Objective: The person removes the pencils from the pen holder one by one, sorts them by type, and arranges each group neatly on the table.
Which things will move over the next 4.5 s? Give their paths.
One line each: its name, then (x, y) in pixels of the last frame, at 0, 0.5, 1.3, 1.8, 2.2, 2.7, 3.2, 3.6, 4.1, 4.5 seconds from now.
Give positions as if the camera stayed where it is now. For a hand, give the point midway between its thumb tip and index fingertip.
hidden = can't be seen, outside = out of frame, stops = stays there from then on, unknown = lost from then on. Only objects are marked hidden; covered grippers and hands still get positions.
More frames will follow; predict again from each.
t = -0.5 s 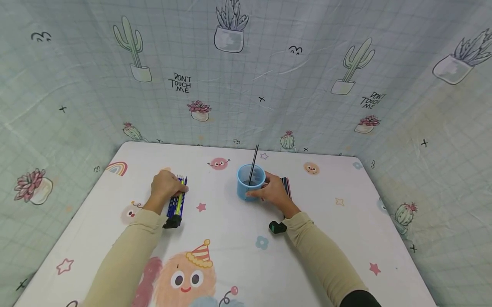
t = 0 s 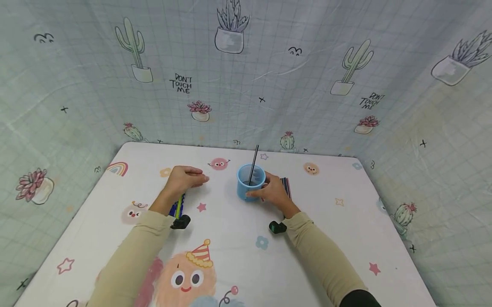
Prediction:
black pencil: (254, 165) (254, 165) (254, 165) (254, 165) (254, 165) (254, 165) (254, 165) (258, 160) (266, 151) (274, 145)
left hand: (203, 176) (231, 175) (248, 175) stops
right hand: (248, 185) (248, 184) (248, 184) (254, 181) (264, 167) (257, 154) (253, 150) (259, 144) (270, 129) (278, 122)

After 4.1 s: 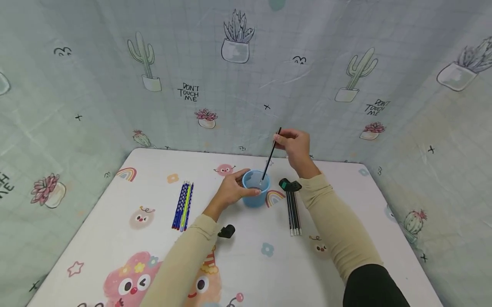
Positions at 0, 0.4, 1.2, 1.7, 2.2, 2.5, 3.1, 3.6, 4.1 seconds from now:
black pencil: (271, 156) (279, 150) (293, 155) (301, 163) (305, 173) (306, 177) (304, 186) (305, 194) (302, 203)
right hand: (274, 135) (283, 128) (293, 130) (299, 139) (302, 148) (303, 153) (301, 162) (299, 172) (297, 182)

